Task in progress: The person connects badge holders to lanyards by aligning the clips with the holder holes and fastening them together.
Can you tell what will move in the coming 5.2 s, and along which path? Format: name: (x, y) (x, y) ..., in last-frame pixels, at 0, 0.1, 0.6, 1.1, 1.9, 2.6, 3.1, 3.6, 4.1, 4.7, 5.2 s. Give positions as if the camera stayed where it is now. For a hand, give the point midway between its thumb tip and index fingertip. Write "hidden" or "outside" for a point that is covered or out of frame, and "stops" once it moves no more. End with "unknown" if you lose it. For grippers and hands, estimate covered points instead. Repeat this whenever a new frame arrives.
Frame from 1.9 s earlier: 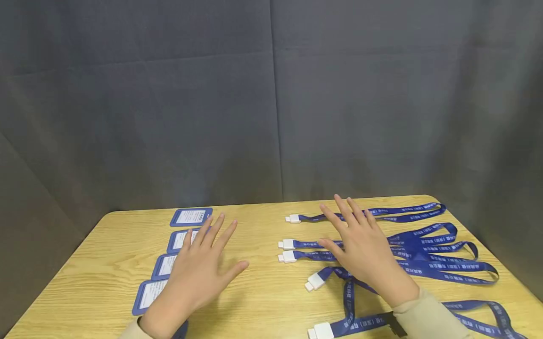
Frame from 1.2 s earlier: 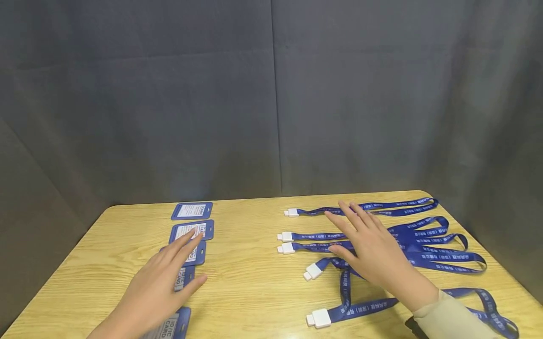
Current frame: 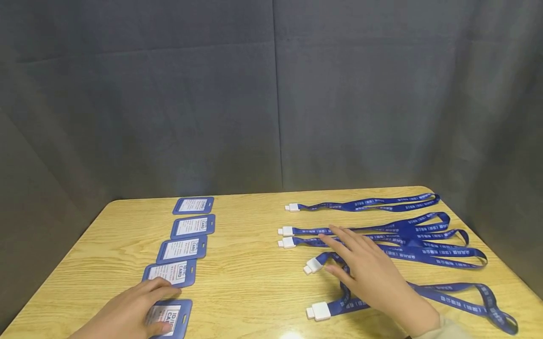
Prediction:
blue ID badge holder: (166, 320) (166, 320) (175, 317) (184, 316) (185, 316) (185, 316) (187, 315) (191, 314) (193, 311) (198, 309) (199, 306)
blue lanyard with white clip: (420, 291) (420, 291) (420, 291) (420, 291) (417, 288) (410, 288) (398, 294) (377, 292) (353, 287) stops
left hand: (186, 303) (186, 304) (196, 303) (206, 301) (206, 307) (207, 306) (208, 304) (210, 303) (210, 302) stops
right hand: (320, 246) (320, 246) (320, 247) (321, 255) (315, 303) (304, 301) (279, 299) (260, 294) (242, 292) stops

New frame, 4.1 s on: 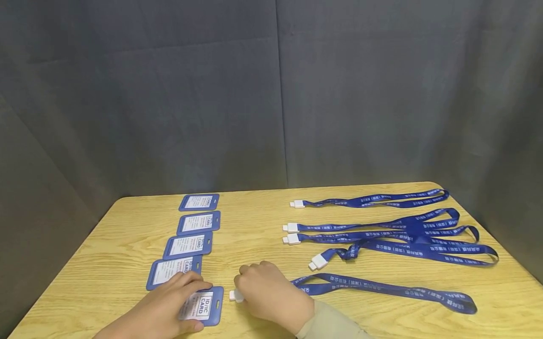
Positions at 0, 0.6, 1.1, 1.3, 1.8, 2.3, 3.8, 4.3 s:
blue lanyard with white clip: (356, 284) (353, 283) (355, 283) (355, 283) (351, 285) (345, 285) (333, 291) (333, 291)
left hand: (216, 297) (220, 296) (219, 295) (219, 295) (219, 296) (220, 295) (212, 287) (211, 284)
right hand: (247, 288) (244, 289) (245, 288) (246, 287) (242, 286) (244, 288) (259, 272) (293, 257)

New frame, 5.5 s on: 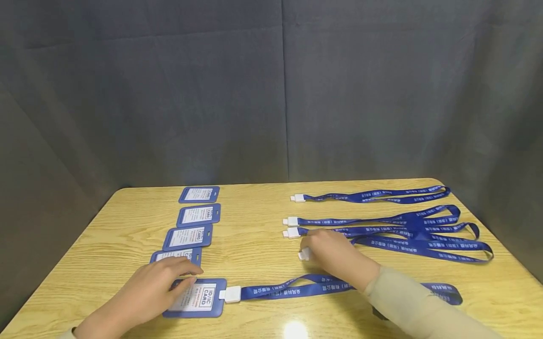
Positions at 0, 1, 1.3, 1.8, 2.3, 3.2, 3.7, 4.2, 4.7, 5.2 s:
blue ID badge holder: (176, 256) (176, 256) (179, 261) (177, 263) (180, 266) (194, 263) (205, 261) (211, 258) (218, 257) (218, 257)
blue lanyard with white clip: (402, 247) (387, 246) (386, 246) (387, 246) (386, 246) (379, 248) (362, 245) (350, 245) (342, 244) (338, 245)
left hand: (204, 272) (193, 256) (189, 253) (176, 253) (187, 260) (205, 259) (213, 257) (220, 254) (226, 252) (227, 253)
right hand: (306, 250) (289, 247) (289, 248) (288, 248) (289, 247) (282, 246) (267, 243) (257, 243) (250, 245) (247, 247)

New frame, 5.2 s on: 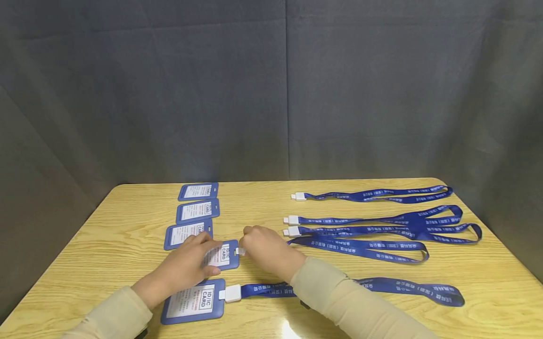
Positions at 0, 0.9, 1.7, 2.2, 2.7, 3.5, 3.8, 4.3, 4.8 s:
blue lanyard with white clip: (341, 247) (339, 244) (344, 246) (355, 239) stops
blue lanyard with white clip: (391, 230) (391, 230) (391, 230) (391, 230) (391, 230) (391, 230) (390, 231) (383, 231) (377, 231)
left hand: (227, 252) (227, 252) (220, 233) (208, 224) (203, 232) stops
right hand: (247, 246) (246, 243) (242, 246) (251, 238) (283, 221) (290, 229) (291, 230) (287, 229) (279, 225)

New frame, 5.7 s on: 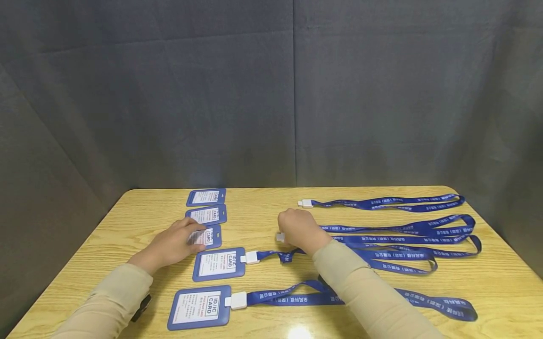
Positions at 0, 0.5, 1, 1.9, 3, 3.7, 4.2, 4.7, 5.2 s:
blue ID badge holder: (202, 237) (210, 237) (222, 234) (222, 235) (221, 235) (222, 235) (220, 236) (211, 237) (211, 237)
blue lanyard with white clip: (384, 240) (383, 240) (372, 238) (350, 236) (339, 235) (337, 236) (337, 237) (336, 236) (347, 232)
left hand: (211, 233) (218, 233) (228, 231) (228, 231) (230, 230) (230, 231) (230, 232) (227, 225) (220, 213)
right hand: (286, 231) (282, 232) (272, 229) (254, 226) (246, 226) (245, 230) (244, 230) (248, 223) (262, 216)

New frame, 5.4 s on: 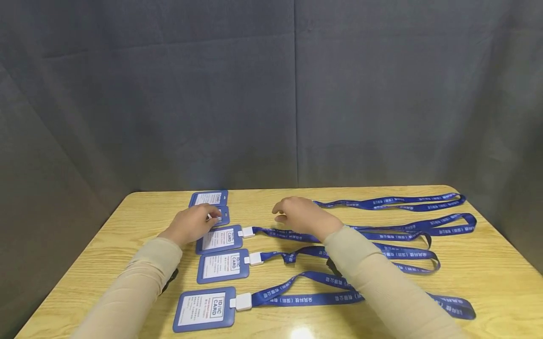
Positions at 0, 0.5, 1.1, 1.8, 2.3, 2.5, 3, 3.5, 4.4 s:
blue ID badge holder: (215, 216) (215, 216) (215, 216) (215, 216) (215, 216) (215, 216) (209, 212) (218, 212) (227, 211)
blue lanyard with white clip: (390, 229) (390, 229) (392, 227) (382, 223) (372, 221) (367, 220) (364, 220) (364, 220) (347, 215)
left hand: (223, 216) (221, 219) (213, 217) (207, 217) (208, 218) (209, 215) (211, 214) (221, 213) (229, 213)
right hand: (276, 215) (300, 217) (298, 222) (286, 218) (279, 214) (275, 211) (273, 211) (273, 210) (257, 209)

